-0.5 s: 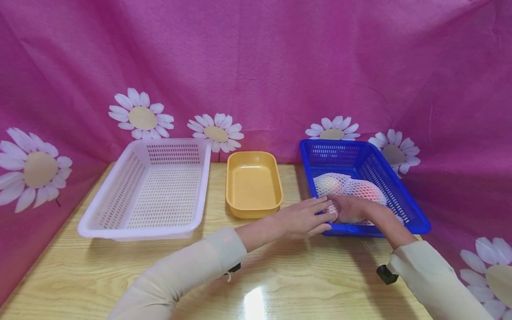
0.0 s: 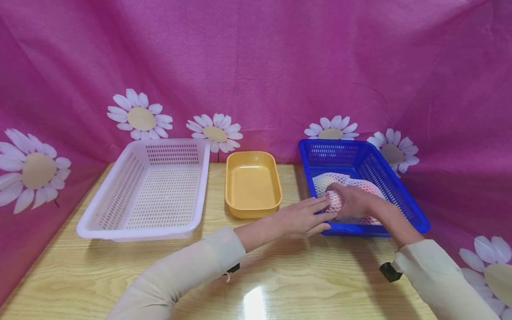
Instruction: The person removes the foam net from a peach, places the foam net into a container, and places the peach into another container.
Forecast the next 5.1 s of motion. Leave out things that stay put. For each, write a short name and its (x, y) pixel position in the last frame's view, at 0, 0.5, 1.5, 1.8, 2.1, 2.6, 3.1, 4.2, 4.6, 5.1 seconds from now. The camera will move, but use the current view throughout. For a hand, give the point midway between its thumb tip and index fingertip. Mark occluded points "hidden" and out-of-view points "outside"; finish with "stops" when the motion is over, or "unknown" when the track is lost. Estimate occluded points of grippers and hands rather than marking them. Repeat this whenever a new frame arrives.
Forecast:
pink and yellow peach: (338, 202) (342, 198) (348, 187) (350, 185) (349, 183) (346, 184) (344, 184) (322, 185) (313, 188) (303, 193)
white foam net: (338, 203) (342, 199) (348, 188) (350, 185) (349, 184) (347, 185) (344, 184) (323, 186) (314, 189) (303, 194)
left hand: (332, 218) (332, 218) (332, 218) (332, 218) (332, 219) (332, 219) (332, 218) (307, 214) (296, 213) (277, 212)
right hand: (327, 204) (332, 198) (340, 188) (342, 186) (342, 185) (338, 185) (335, 185) (317, 186) (309, 189) (298, 193)

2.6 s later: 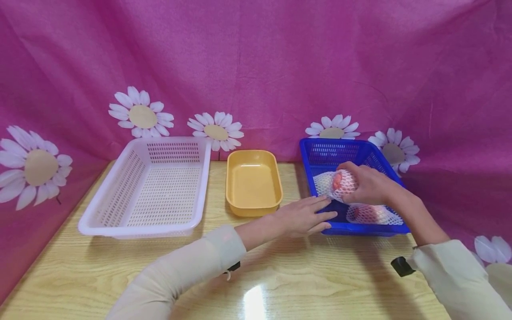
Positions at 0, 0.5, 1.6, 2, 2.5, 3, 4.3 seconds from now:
pink and yellow peach: (347, 183) (345, 183) (323, 184) (314, 187) (304, 192) (297, 199) (280, 221)
white foam net: (348, 184) (345, 183) (324, 184) (316, 188) (305, 193) (298, 200) (280, 221)
left hand: (333, 218) (333, 217) (308, 213) (297, 212) (278, 210) (264, 211) (234, 217)
right hand: (339, 184) (336, 184) (318, 185) (309, 188) (298, 192) (291, 199) (276, 219)

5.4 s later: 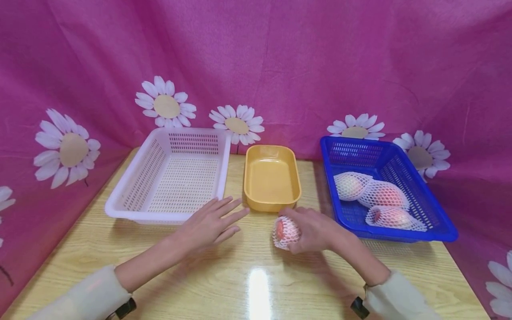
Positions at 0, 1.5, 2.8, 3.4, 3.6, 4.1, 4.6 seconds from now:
left hand: (248, 216) (261, 237) (262, 240) (248, 244) (244, 244) (234, 244) (228, 245)
right hand: (286, 229) (278, 234) (292, 229) (300, 234) (302, 235) (311, 240) (323, 245)

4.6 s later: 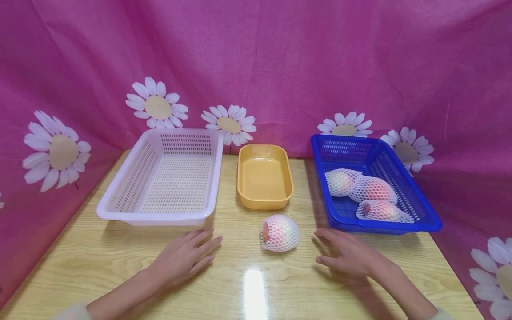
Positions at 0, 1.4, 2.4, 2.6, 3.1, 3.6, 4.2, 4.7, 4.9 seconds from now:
pink and yellow peach: (280, 233) (280, 233) (279, 232) (278, 230) (282, 219) (283, 212) (285, 209) (283, 206) (281, 210)
white foam net: (281, 233) (281, 233) (279, 233) (278, 231) (282, 220) (284, 213) (288, 209) (289, 207) (288, 212)
left hand: (222, 243) (256, 238) (264, 234) (265, 232) (269, 223) (275, 215) (278, 212) (278, 216) (277, 219)
right hand: (315, 240) (295, 229) (278, 230) (280, 228) (284, 217) (284, 209) stops

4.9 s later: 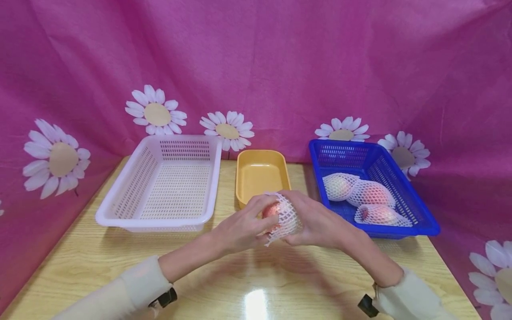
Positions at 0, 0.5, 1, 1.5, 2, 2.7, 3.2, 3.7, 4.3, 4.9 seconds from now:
pink and yellow peach: (279, 215) (270, 205) (258, 193) (246, 186) (240, 184) (229, 185) (220, 183) (209, 182) (201, 180) (196, 179)
white foam net: (286, 217) (280, 204) (273, 189) (269, 179) (267, 173) (264, 180) (260, 188) (256, 194) (253, 196) (252, 195)
left hand: (275, 225) (269, 212) (263, 199) (253, 192) (246, 190) (236, 190) (227, 187) (217, 186) (210, 184) (205, 183)
right hand: (282, 214) (280, 202) (279, 188) (279, 174) (279, 170) (275, 177) (273, 184) (271, 193) (268, 198) (265, 197)

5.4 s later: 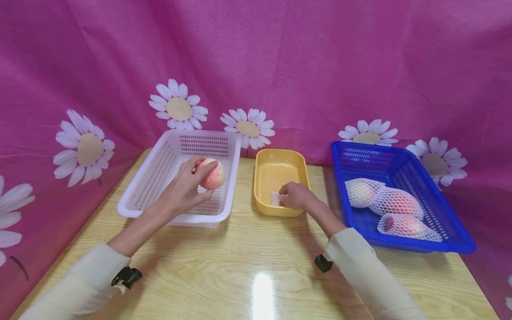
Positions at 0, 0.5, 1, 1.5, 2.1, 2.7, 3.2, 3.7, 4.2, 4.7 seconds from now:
pink and yellow peach: (210, 173) (208, 174) (207, 175) (206, 177) (206, 180) (205, 185) (202, 189) (201, 193) (205, 192) (207, 192)
white foam net: (278, 198) (288, 196) stops
left hand: (219, 177) (216, 177) (216, 177) (215, 179) (214, 181) (213, 184) (212, 188) (210, 192) (217, 191) (216, 191)
right hand: (282, 196) (275, 185) (252, 192) (234, 200) (224, 208) (220, 210) stops

